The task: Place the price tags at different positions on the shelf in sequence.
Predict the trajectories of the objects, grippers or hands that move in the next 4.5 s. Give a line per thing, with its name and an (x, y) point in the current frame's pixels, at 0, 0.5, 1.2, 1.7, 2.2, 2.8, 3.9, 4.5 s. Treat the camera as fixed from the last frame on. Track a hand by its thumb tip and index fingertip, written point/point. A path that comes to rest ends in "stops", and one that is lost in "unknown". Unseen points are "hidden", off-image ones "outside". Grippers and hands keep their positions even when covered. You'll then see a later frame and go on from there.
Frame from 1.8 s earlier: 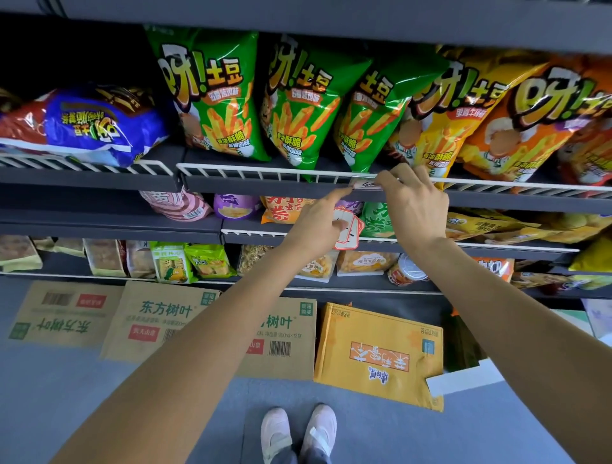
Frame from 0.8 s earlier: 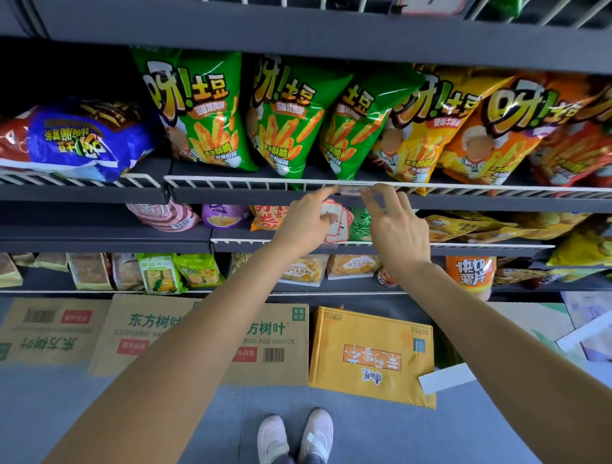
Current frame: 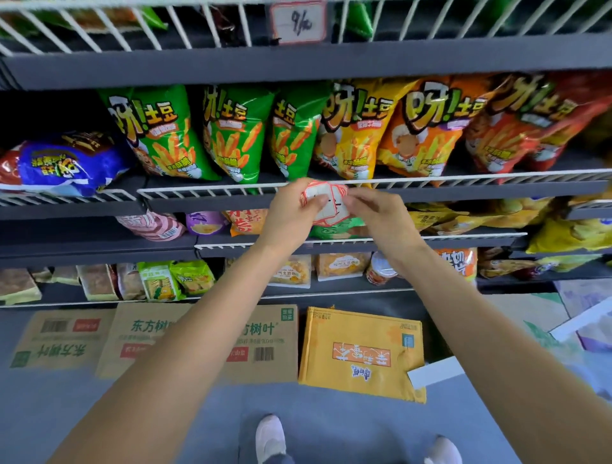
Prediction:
stack of red-bordered price tags: (326, 203) (547, 226) outside outside outside outside outside outside
left hand: (324, 192)/(324, 186) (554, 214)/(525, 221) outside outside outside outside outside outside
right hand: (345, 194)/(333, 198) (585, 216)/(607, 224) outside outside outside outside outside outside

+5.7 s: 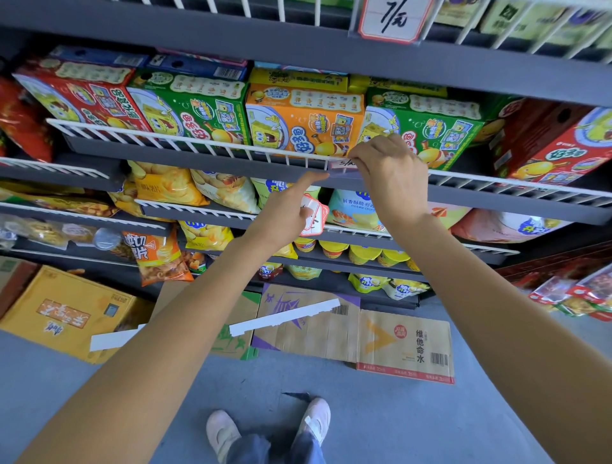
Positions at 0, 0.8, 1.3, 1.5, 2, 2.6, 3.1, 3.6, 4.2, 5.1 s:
stack of red-bordered price tags: (312, 216) (313, 212) (319, 208) (320, 206) (314, 195) (331, 217) (310, 264) (277, 257) (270, 240) (253, 253)
7 yuan price tag: hidden hidden hidden hidden hidden hidden hidden (300, 247) (283, 229) (268, 226)
left hand: (303, 206)/(324, 170) (307, 203)/(327, 167) (316, 196)/(328, 156) (317, 193)/(325, 157) (312, 184)/(310, 166) (330, 207)/(326, 200) (307, 256)/(304, 254) (272, 252)/(271, 242) (266, 236)/(255, 217) (248, 247)/(254, 222)
right hand: (364, 169)/(357, 164) (376, 194)/(361, 177) (378, 199)/(362, 176) (378, 203)/(362, 177) (374, 209)/(365, 171) (350, 210)/(345, 213) (324, 256)/(326, 260) (306, 248)/(305, 238) (291, 228)/(287, 226) (290, 240)/(279, 232)

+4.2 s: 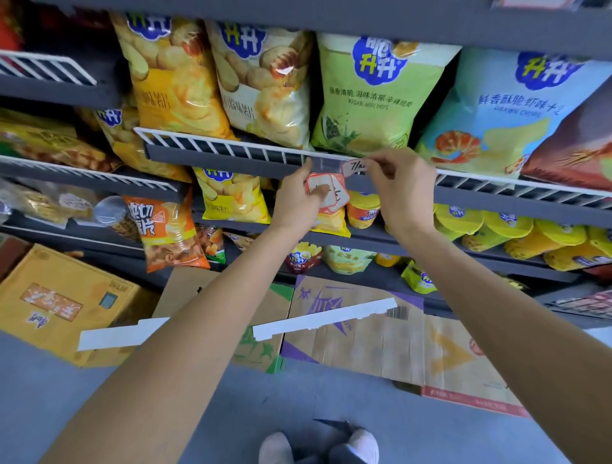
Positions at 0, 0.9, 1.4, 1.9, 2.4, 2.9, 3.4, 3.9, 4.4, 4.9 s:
stack of red-bordered price tags: (328, 191) (303, 210) (302, 208) (309, 201) (303, 197) (278, 184) (109, 192) outside outside outside
7 yuan price tag: (355, 167) (327, 169) (325, 168) (326, 167) (323, 167) (324, 166) (326, 165) (326, 165) hidden hidden
left hand: (325, 183)/(307, 158) (296, 199)/(306, 162) (299, 198)/(306, 161) (306, 188)/(306, 149) (299, 184)/(298, 150) (274, 175)/(273, 170) (94, 177)/(92, 164) outside outside outside
right hand: (373, 161)/(364, 161) (363, 188)/(345, 177) (364, 193)/(347, 183) (364, 197)/(347, 184) (350, 191)/(337, 174) (305, 166)/(294, 180) (116, 173)/(106, 155) outside outside outside

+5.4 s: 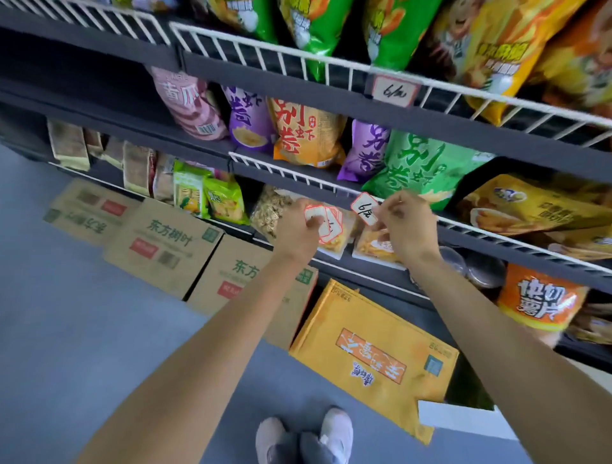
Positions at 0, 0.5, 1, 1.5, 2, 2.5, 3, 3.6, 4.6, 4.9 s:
stack of red-bordered price tags: (324, 223) (345, 214) (332, 224) (325, 223) (326, 220) (327, 220) (330, 209) (363, 194) hidden hidden
6 yuan price tag: (366, 209) (365, 195) (350, 193) (344, 195) (347, 198) (345, 197) (345, 196) hidden hidden hidden
left hand: (317, 214)/(313, 204) (338, 206)/(334, 186) (326, 218)/(333, 192) (318, 214)/(334, 191) (321, 212)/(335, 190) (322, 211)/(335, 188) (327, 200)/(325, 190) (366, 182)/(363, 172) unknown
right hand: (377, 207)/(380, 211) (373, 189)/(374, 186) (364, 191)/(363, 189) (367, 217)/(358, 204) (372, 218)/(362, 208) (371, 229)/(362, 215) (365, 221)/(358, 197) (380, 190)/(382, 194) unknown

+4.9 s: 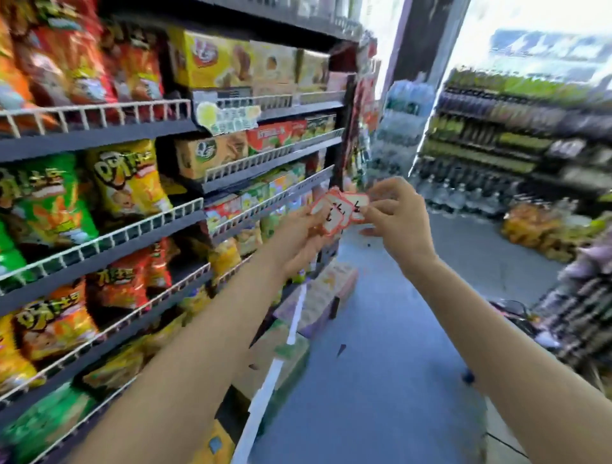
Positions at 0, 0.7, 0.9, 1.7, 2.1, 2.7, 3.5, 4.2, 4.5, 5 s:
stack of red-bordered price tags: (336, 211) outside outside outside outside outside outside outside outside outside
left hand: (328, 211)/(341, 203) outside outside outside outside outside outside outside outside outside
right hand: (364, 209)/(370, 196) outside outside outside outside outside outside outside outside outside

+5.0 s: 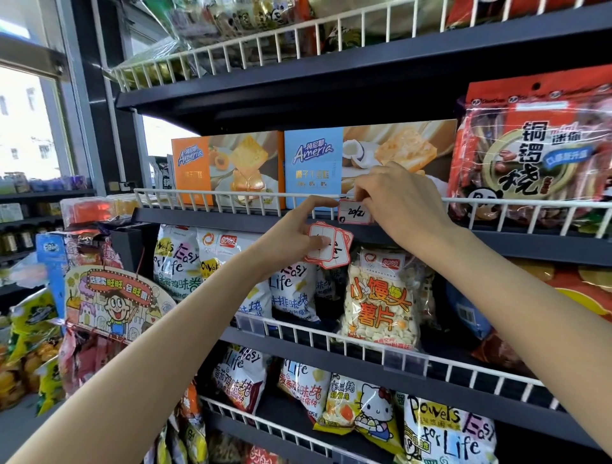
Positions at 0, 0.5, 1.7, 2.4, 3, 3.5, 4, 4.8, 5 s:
stack of red-bordered price tags: (330, 245) (330, 245) (331, 248) (358, 233) (530, 242) outside outside outside outside
left hand: (329, 237)/(340, 204) (331, 237)/(340, 203) (330, 239)/(339, 202) (354, 227)/(359, 217) (528, 228)/(515, 215) outside outside outside/(600, 218) outside/(601, 219)
right hand: (370, 189)/(359, 191) (369, 184)/(353, 188) (379, 198)/(360, 188) (386, 209)/(371, 206) (563, 228)/(559, 223) outside outside outside outside

